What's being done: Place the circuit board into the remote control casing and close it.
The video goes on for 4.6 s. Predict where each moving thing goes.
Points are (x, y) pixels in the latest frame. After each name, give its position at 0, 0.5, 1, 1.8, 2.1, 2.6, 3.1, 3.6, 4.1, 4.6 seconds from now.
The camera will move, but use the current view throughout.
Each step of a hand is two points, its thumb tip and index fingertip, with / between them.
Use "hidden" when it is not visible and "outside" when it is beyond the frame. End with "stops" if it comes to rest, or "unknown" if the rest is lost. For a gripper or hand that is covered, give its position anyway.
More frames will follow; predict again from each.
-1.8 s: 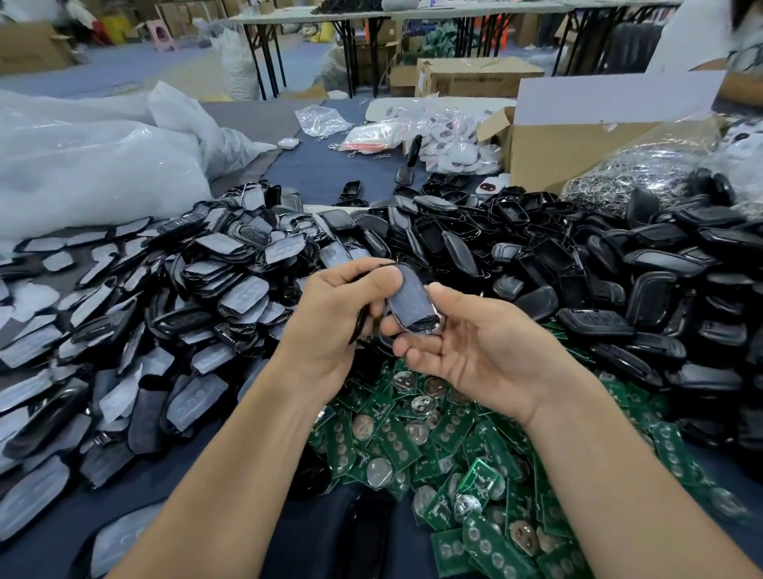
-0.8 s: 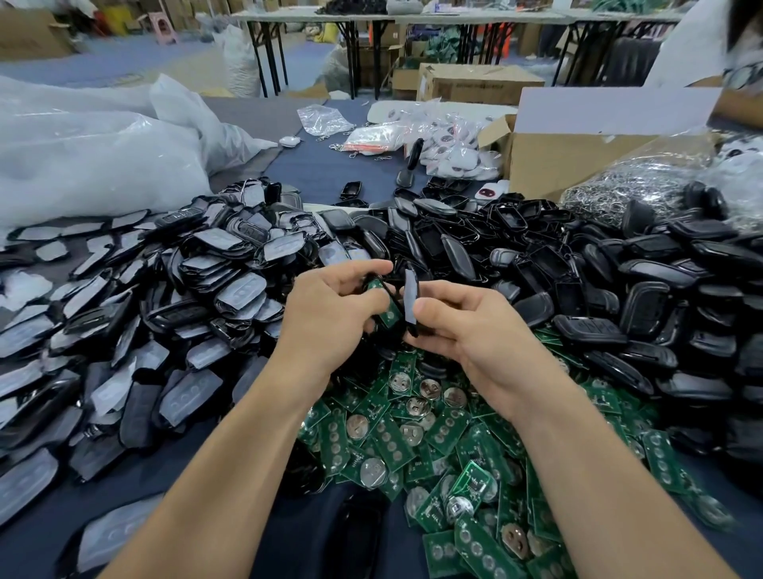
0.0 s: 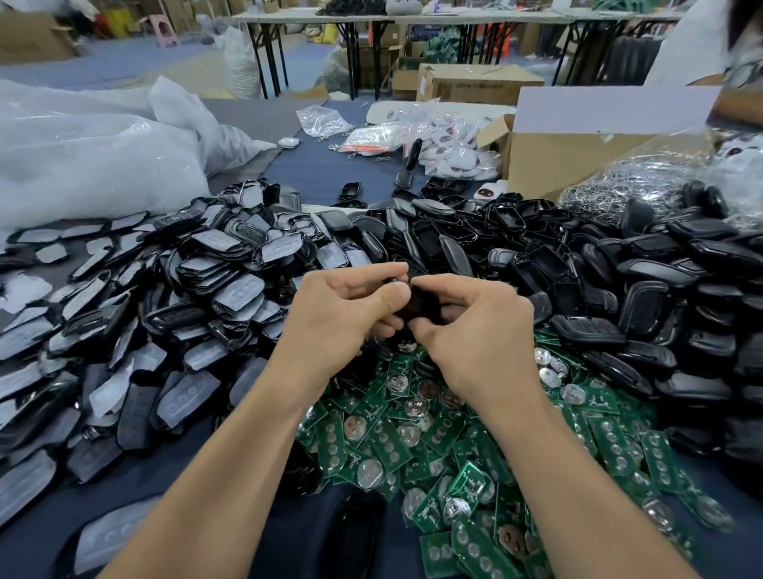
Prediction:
black remote casing half with circuit board: (412, 302) (412, 302) (413, 304) (412, 308) (408, 298) (430, 284) (423, 290) (427, 285) (413, 285) (413, 281)
black remote cover with grey button pad: (420, 302) (415, 301) (417, 303) (414, 305) (411, 296) (432, 282) (426, 287) (427, 283) (416, 282) (414, 279)
left hand: (405, 290)/(407, 266) (384, 276)/(405, 286) (393, 285)/(407, 286) (413, 291)/(422, 274) (419, 307)/(415, 267) (415, 291)/(427, 265) (402, 278)/(415, 261) (423, 300)/(425, 261) (419, 285)/(424, 258) (430, 294)/(423, 256)
right hand: (411, 324)/(409, 280) (424, 317)/(414, 269) (420, 319)/(407, 273) (421, 313)/(419, 286) (418, 316)/(414, 298) (424, 303)/(429, 276) (421, 306)/(424, 289) (417, 301)/(427, 277) (419, 303)/(420, 274) (423, 308)/(421, 279)

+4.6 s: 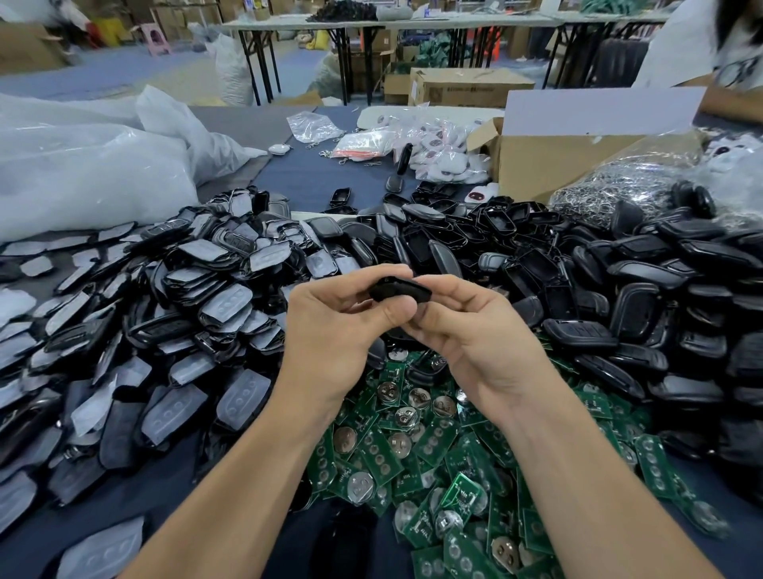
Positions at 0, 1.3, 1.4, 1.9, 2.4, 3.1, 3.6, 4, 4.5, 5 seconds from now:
black remote casing half with circuit board: (401, 290) (408, 311) (467, 238) hidden hidden hidden hidden hidden hidden hidden
black remote cover with grey button pad: (402, 288) (410, 309) (467, 236) hidden hidden hidden hidden hidden hidden hidden
black remote casing half: hidden hidden hidden (420, 325) (422, 286) (363, 279) (381, 291) (383, 292) (389, 302) (389, 302)
green circuit board: hidden hidden hidden hidden hidden (397, 379) (437, 303) (430, 297) (435, 295) (425, 285)
left hand: (418, 303)/(410, 264) (406, 291)/(405, 267) (382, 276)/(379, 250) (360, 286)/(378, 273) (405, 298)/(414, 258) (353, 269)/(370, 256) (376, 291)/(387, 259) (376, 289)/(386, 254) (393, 323)/(399, 274) (391, 325)/(395, 271)
right hand: (412, 317)/(409, 287) (415, 314)/(416, 312) (477, 259)/(471, 252) (424, 324)/(411, 300) (420, 290)/(409, 295) (389, 380)/(405, 369) (438, 294)/(443, 288) (431, 289)/(418, 279) (427, 307)/(429, 291) (418, 296)/(429, 287)

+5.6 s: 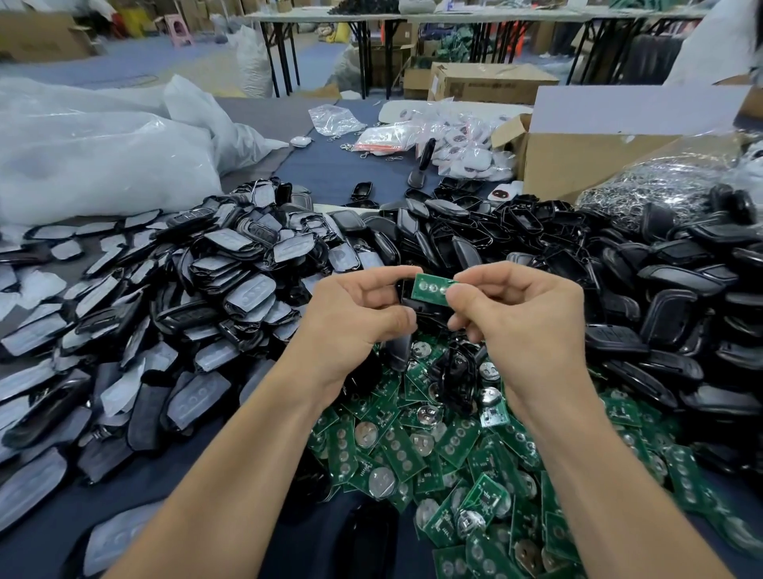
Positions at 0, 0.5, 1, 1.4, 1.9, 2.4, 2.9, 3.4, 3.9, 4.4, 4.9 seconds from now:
black remote casing half: (415, 303) (417, 286) (421, 281) (430, 293) (429, 297) (431, 291) (432, 297) (336, 236) (157, 203) (332, 231) (384, 274)
green circuit board: (435, 290) (436, 299) (461, 281) (445, 291) (440, 298) (433, 296) (433, 299) (341, 234) (159, 202) (336, 231) (389, 273)
black remote cover with grey button pad: hidden hidden hidden hidden hidden hidden hidden hidden hidden (375, 288) (385, 309)
left hand: (415, 318)/(422, 272) (396, 275)/(408, 260) (403, 299)/(417, 269) (417, 302)/(430, 280) (417, 305)/(427, 286) (419, 303)/(423, 289) (424, 303)/(433, 286) (333, 240)/(340, 235) (154, 223)/(157, 225) (323, 236)/(340, 238) (369, 273)/(382, 267)
right hand: (445, 292)/(452, 281) (448, 298)/(450, 294) (474, 281)/(474, 273) (454, 285)/(461, 278) (445, 291)/(456, 291) (431, 295)/(444, 289) (434, 294)/(447, 285) (430, 303)/(423, 286) (239, 311)/(236, 309) (412, 275)/(387, 269) (407, 306)/(394, 285)

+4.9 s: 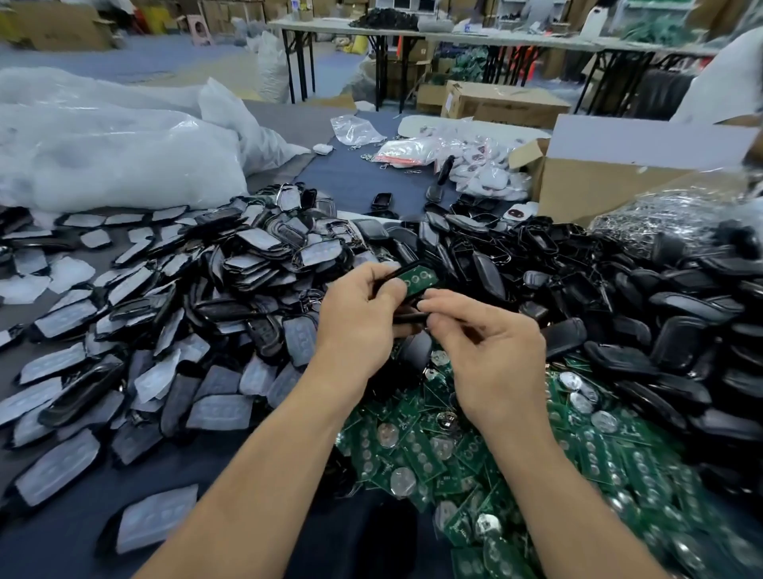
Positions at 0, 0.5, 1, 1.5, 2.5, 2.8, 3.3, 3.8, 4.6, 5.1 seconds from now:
black remote casing half: (409, 282) (421, 269) (403, 271) (422, 285) (426, 279) (414, 285) (419, 296) (426, 295) (442, 299) (436, 308)
green circuit board: (414, 282) (425, 270) (407, 267) (426, 284) (428, 277) (415, 284) (416, 302) (427, 293) hidden hidden
black remote cover with grey button pad: (411, 315) (431, 304) (442, 302) (429, 316) (445, 306) (443, 302) (442, 309) (459, 297) (451, 299) (443, 307)
left hand: (395, 281)/(408, 275) (405, 266)/(415, 268) (393, 275)/(406, 277) (410, 281)/(420, 284) (429, 303)/(425, 296) (429, 305)/(417, 282) (423, 293)/(424, 299) (426, 295)/(443, 287) (440, 323)/(454, 292) (440, 331)/(455, 285)
right hand: (431, 314)/(422, 293) (418, 326)/(421, 296) (462, 311)/(445, 293) (444, 330)/(438, 289) (450, 318)/(450, 315) (450, 315)/(465, 283) (442, 331)/(440, 289) (451, 317)/(449, 289) (444, 326)/(448, 289) (444, 334)/(439, 293)

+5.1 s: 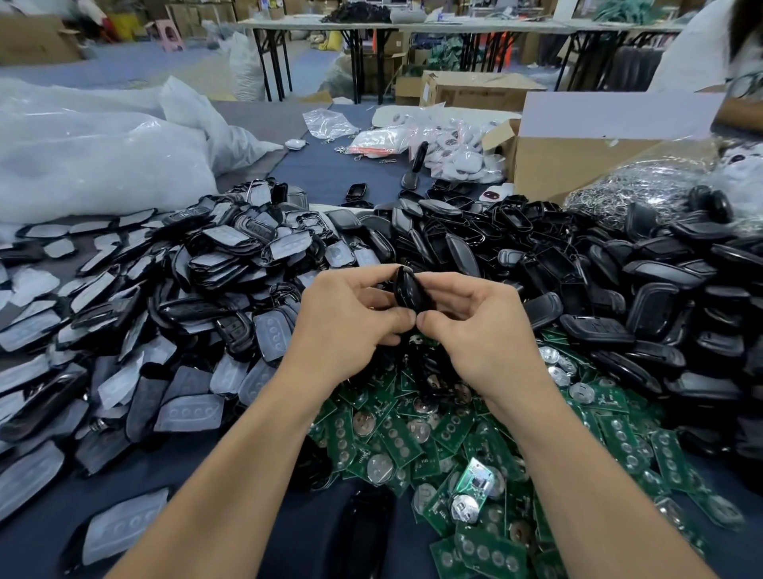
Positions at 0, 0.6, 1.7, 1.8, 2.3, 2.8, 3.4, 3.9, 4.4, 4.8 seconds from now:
black remote casing half: (408, 293) (419, 298) (425, 303) (426, 303) (420, 305) (423, 304) (419, 304) (426, 293) (413, 297) (443, 269)
black remote cover with grey button pad: (415, 291) (426, 297) (430, 303) (430, 303) (425, 305) (428, 304) (422, 302) (428, 293) (416, 296) (445, 268)
left hand: (414, 315)/(424, 268) (420, 318)/(417, 271) (410, 287)/(421, 274) (410, 288)/(420, 275) (405, 282)/(417, 274) (405, 282)/(419, 276) (401, 282)/(413, 272) (424, 274)/(430, 259) (403, 267)/(436, 278) (371, 247)/(414, 260)
right hand: (418, 319)/(408, 277) (430, 318)/(422, 278) (418, 324)/(418, 277) (418, 323)/(419, 274) (406, 323)/(414, 275) (412, 323)/(414, 278) (404, 312)/(399, 270) (424, 308)/(429, 289) (407, 310)/(406, 297) (447, 276)/(439, 265)

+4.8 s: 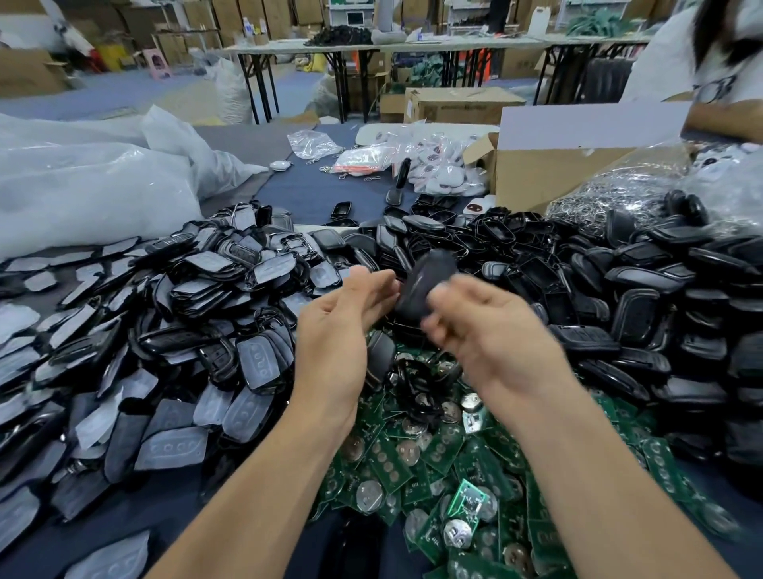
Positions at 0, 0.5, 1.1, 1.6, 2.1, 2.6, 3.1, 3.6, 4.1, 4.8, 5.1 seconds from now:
black remote casing half: hidden (443, 332) (438, 310) (421, 294) (380, 299) (376, 308) (384, 332) (386, 327) (385, 325) (407, 326) (413, 311)
green circuit board: hidden hidden hidden hidden hidden (474, 330) (441, 333) (428, 315) stops
left hand: (353, 267)/(397, 278) (358, 283)/(379, 277) (434, 344)/(432, 263) (448, 322)/(419, 265) (345, 266)/(419, 295) (403, 311)/(399, 316) (362, 258)/(403, 322) (358, 263)/(415, 326) (366, 278)/(414, 324) (413, 291)/(430, 300) (407, 320)/(421, 290)
right hand: (430, 292)/(422, 281) (429, 328)/(418, 317) (441, 294)/(449, 278) (466, 296)/(450, 291) (469, 382)/(481, 384) (468, 327)/(476, 327) (433, 320)/(405, 309) (425, 329)/(425, 307) (424, 304)/(425, 282) (432, 311)/(435, 299) (432, 310)/(436, 301)

